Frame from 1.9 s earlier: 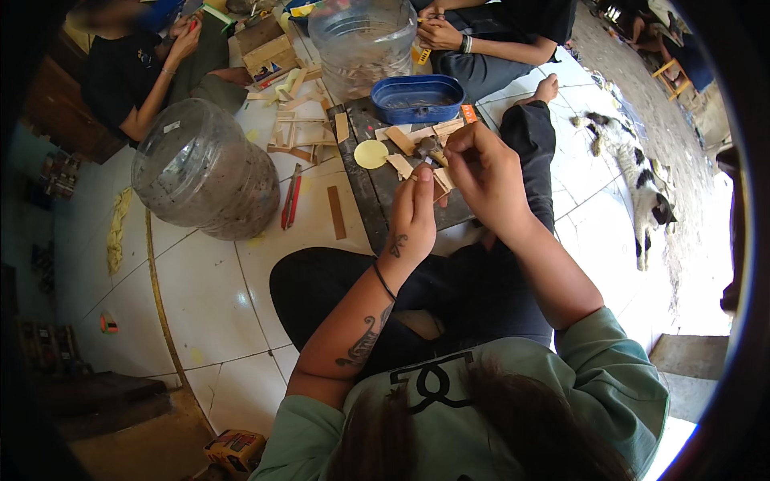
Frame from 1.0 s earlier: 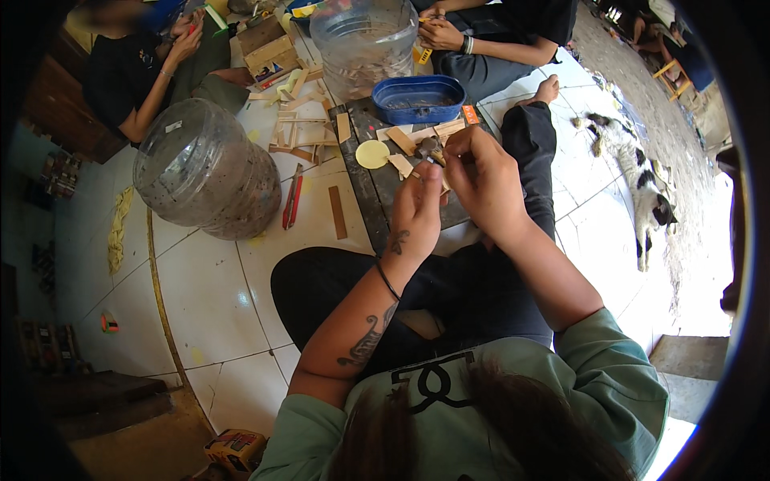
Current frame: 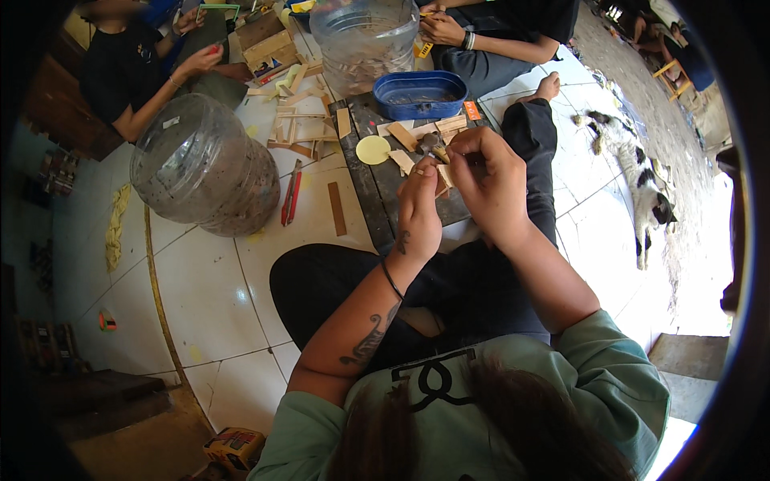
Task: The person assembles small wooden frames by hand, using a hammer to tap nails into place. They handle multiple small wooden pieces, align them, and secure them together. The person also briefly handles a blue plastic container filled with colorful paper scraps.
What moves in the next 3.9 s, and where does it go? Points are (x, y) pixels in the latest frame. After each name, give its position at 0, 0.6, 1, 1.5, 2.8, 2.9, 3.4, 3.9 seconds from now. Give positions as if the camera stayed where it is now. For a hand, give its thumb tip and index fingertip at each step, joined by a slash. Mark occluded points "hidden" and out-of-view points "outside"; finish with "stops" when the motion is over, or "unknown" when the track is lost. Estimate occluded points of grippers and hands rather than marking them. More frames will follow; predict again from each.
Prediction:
partly assembled wooden frame: (443, 177) (435, 177) (425, 187) (437, 183) (437, 183) (436, 177) (386, 167) (377, 183)
left hand: (425, 166)/(447, 159) (429, 178)/(448, 171) (415, 160)/(442, 171) (432, 159)/(446, 189) (428, 159)/(447, 190) (422, 153)/(438, 190) (353, 166)/(390, 187) (347, 176)/(378, 195)
right hand: (453, 154)/(462, 149) (444, 154)/(452, 149) (438, 158)/(444, 151) (440, 155)/(443, 149) (449, 178)/(445, 174) (456, 171)/(456, 164) (435, 286)/(435, 283) (408, 277)/(405, 274)

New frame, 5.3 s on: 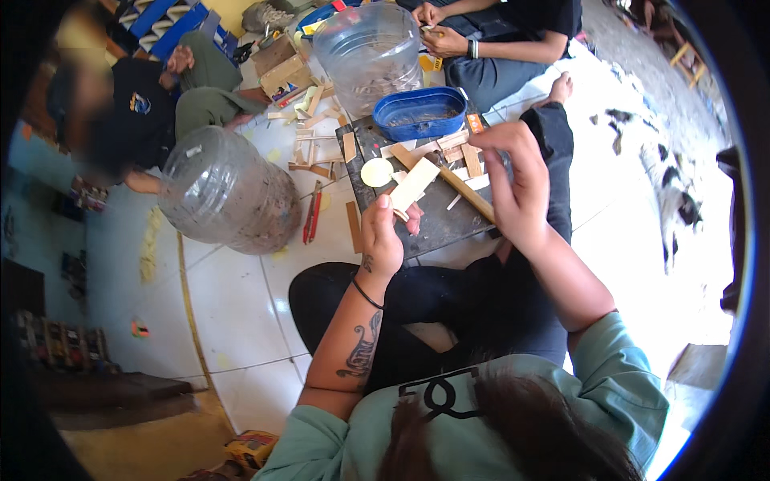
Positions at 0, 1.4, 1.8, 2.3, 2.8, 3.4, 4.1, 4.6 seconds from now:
partly assembled wooden frame: (411, 191) (419, 193) (422, 192) stops
left hand: (377, 196)/(415, 212) (391, 184)/(433, 184) (393, 184)/(435, 182) (391, 186)/(433, 181) (390, 186)/(433, 181) (390, 185)/(435, 185) (397, 182)/(435, 196) (406, 185)/(437, 194)
right hand: (485, 157)/(472, 148) (412, 159)/(387, 140) (413, 155)/(390, 137) (420, 157)/(392, 138) (421, 157)/(392, 137) (420, 156)/(393, 136) (417, 156)/(392, 136) (426, 145)/(421, 130)

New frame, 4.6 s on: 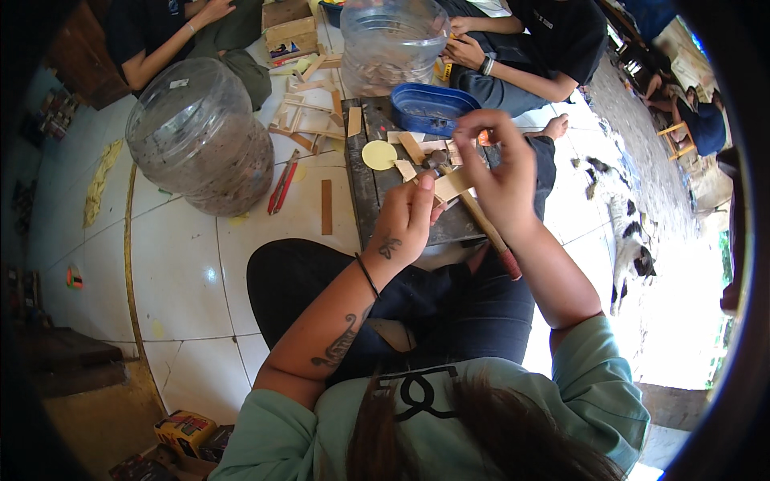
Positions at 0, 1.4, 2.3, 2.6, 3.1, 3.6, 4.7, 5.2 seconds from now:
hammer with wooden handle and red grip: (474, 212) (474, 212) (474, 212) (474, 212) (474, 212) (474, 212) (493, 201) (495, 200)
partly assembled wooden frame: (446, 188) (443, 191) (377, 228) (411, 291) (408, 283) (417, 281) (418, 170) (416, 129)
left hand: (427, 175)/(445, 192) (430, 172)/(444, 197) (416, 229)/(399, 226) (436, 283)/(440, 268) (432, 276)/(432, 269) (438, 266)/(437, 259) (430, 173)/(423, 168) (429, 119)/(424, 120)
right hand: (462, 142)/(465, 126) (466, 186)/(464, 180) (461, 257)/(462, 250) (456, 281)/(466, 260) (450, 280)/(459, 260) (450, 274)/(458, 255) (501, 249)/(504, 233) (502, 251)/(504, 233)

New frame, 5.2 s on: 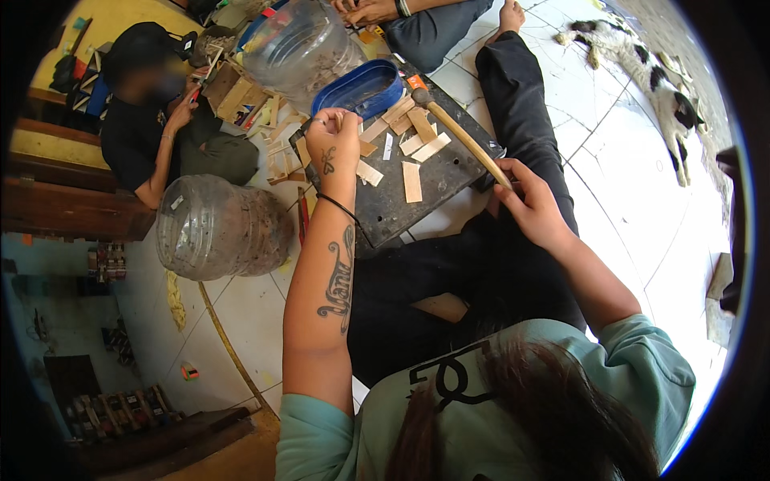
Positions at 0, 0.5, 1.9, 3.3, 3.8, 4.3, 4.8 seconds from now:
hammer with wooden handle and red grip: (466, 139) (468, 137) (447, 173) (428, 175) (423, 181) (435, 132) (356, 135)
partly assembled wooden frame: (346, 127) (353, 139) (358, 131) (360, 139) (360, 139) (358, 128) (336, 158)
left hand: (351, 112)/(350, 114) (323, 92)/(318, 91) (416, 164)/(406, 166) (425, 196)/(409, 185) (426, 195)/(409, 186) (381, 139)/(344, 125) (355, 168)/(335, 146)
right hand: (497, 189)/(493, 168) (498, 188)/(494, 169) (505, 220)/(489, 180) (503, 215)/(481, 178) (503, 216)/(479, 180) (488, 160)/(472, 130) (409, 189)/(434, 168)

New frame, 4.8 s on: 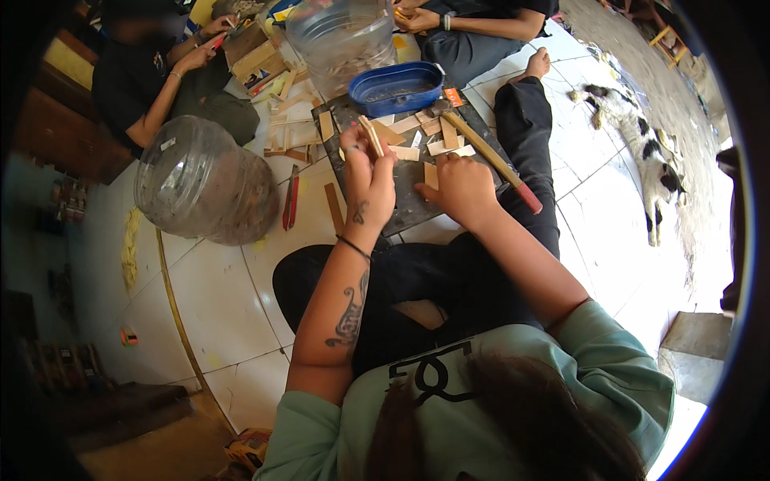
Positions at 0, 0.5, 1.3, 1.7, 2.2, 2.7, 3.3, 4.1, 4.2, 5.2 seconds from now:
partly assembled wooden frame: (372, 137) (389, 177) (404, 174) (407, 177) (405, 174) stops
small flat pale wooden slat: (431, 176) (437, 141) (408, 169) (407, 171) (404, 168) stops
left hand: (389, 151)/(372, 125) (375, 171)/(399, 176) (385, 159)/(410, 175) (387, 167)/(415, 167) (385, 153)/(420, 161) (386, 145)/(417, 157) (383, 149)/(416, 157) (383, 149)/(414, 160) (383, 149)/(414, 159) (385, 139)/(422, 160)
right hand: (421, 189)/(449, 175) (444, 157)/(444, 137) (440, 177)/(412, 157) (436, 179)/(407, 159) (435, 170)/(403, 155) (434, 166)/(406, 151) (432, 169)/(405, 154) (430, 169)/(404, 154) (430, 169)/(404, 154) (435, 162)/(404, 148)

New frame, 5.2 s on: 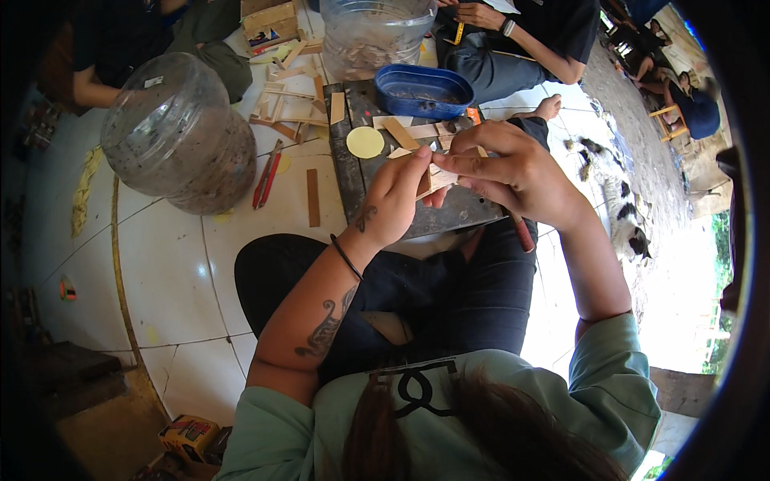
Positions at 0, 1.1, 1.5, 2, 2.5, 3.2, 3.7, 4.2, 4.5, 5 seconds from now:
left hand: (419, 144)/(446, 176) (422, 176)/(440, 163) (427, 179)/(439, 160) (447, 194)/(428, 155) (447, 193)/(430, 155) (447, 192)/(430, 153) (449, 196)/(427, 160) (446, 190)/(426, 151) stops

